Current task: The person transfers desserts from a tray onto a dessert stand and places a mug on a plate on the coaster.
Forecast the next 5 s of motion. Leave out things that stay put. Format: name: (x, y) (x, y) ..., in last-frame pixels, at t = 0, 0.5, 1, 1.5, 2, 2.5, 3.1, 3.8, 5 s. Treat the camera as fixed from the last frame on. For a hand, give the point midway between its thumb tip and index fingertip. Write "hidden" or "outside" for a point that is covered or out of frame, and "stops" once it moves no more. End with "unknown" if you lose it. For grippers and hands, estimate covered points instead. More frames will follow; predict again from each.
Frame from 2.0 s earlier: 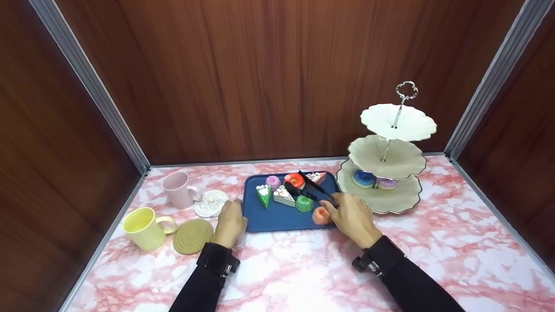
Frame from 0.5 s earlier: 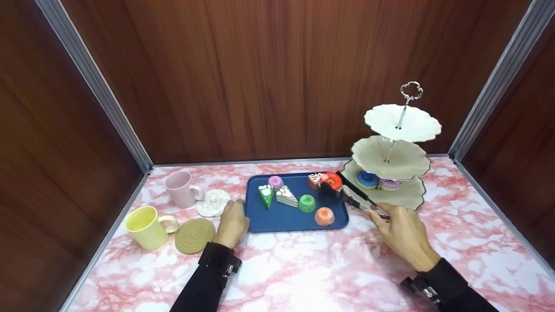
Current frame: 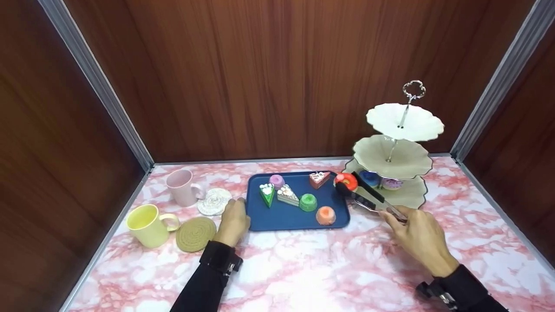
black kitchen tongs: (373, 200) (390, 202) (399, 206) (403, 203) (405, 202) (393, 200) (373, 198) (349, 194) (308, 202)
red-iced donut: (346, 182) (364, 185) (373, 190) (379, 191) stops
right hand: (388, 211) (407, 211) (414, 214) (422, 213) (424, 210) (413, 210) (396, 213) (370, 209) (323, 207)

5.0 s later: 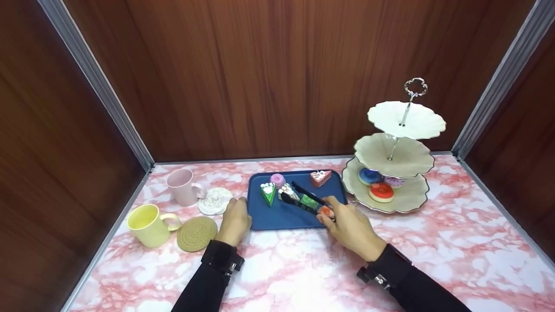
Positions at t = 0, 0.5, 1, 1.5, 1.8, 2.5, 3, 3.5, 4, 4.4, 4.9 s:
black kitchen tongs: (309, 201) (310, 201) (310, 199) (317, 194) (319, 193) (334, 180) (352, 165) (377, 156) (388, 155) stops
cream cake slice: (287, 192) (287, 193) (289, 191) (293, 185) (294, 182) (307, 166) (325, 149) (352, 138) (371, 140) (375, 145) (374, 147)
right hand: (324, 206) (326, 210) (330, 209) (334, 201) (336, 198) (349, 188) (366, 177) (389, 166) (403, 165) (407, 167) (403, 164)

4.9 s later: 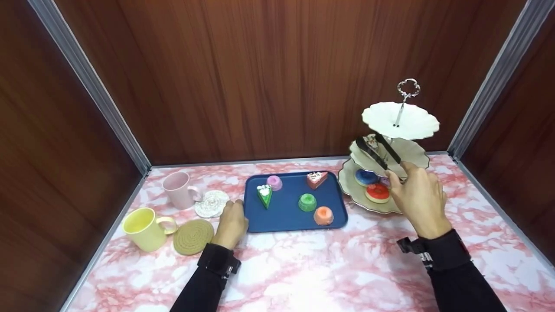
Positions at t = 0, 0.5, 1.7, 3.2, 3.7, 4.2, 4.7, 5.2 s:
black kitchen tongs: (382, 157) (372, 157) (338, 180) (332, 188) stops
right hand: (397, 164) (388, 165) (352, 184) (348, 197) (346, 199) (347, 199) (347, 200) (351, 203)

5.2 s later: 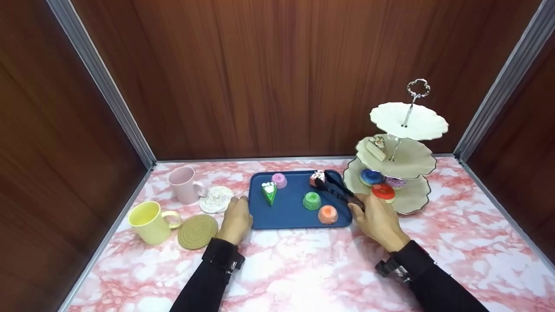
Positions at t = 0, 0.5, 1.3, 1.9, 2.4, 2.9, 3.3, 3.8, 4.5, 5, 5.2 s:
black kitchen tongs: (339, 190) (344, 191) (359, 187) (390, 182) (413, 179) (426, 178) (435, 174) (434, 169) (429, 167) (428, 168) (424, 168)
red cake slice: (317, 178) (319, 175) (330, 166) (360, 156) (384, 157) (398, 156) (409, 152) (408, 150) (405, 148) stops
right hand: (356, 202) (358, 201) (377, 195) (407, 193) (431, 193) (445, 192) (453, 186) (450, 179) (445, 176) (444, 178) (442, 180)

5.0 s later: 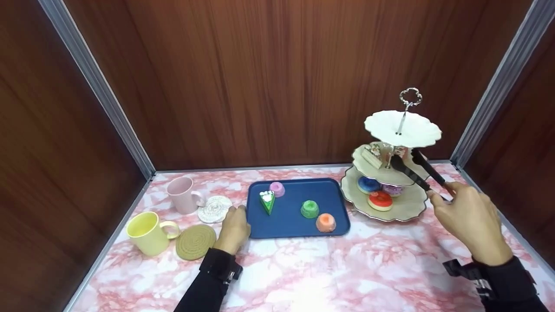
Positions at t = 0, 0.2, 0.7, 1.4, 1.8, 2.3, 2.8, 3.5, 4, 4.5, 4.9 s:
black kitchen tongs: (422, 175) (419, 175) (410, 177) (385, 179) (370, 183) (354, 194) (326, 205) (300, 212) (287, 215) stops
right hand: (439, 185) (436, 186) (427, 190) (403, 194) (389, 198) (374, 209) (344, 210) (316, 217) (303, 221) stops

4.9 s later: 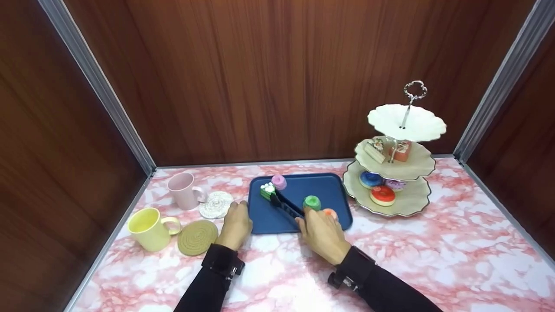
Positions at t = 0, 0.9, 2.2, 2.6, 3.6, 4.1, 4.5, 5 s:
black kitchen tongs: (289, 207) (293, 209) (319, 205) (333, 201) (374, 190) (397, 184) (409, 184) (414, 184)
green cake slice: (268, 192) (269, 194) (290, 182) (302, 177) (343, 163) (364, 156) (375, 158) (379, 160)
right hand: (305, 216) (314, 221) (339, 217) (351, 215) (393, 209) (415, 206) (425, 203) (428, 198)

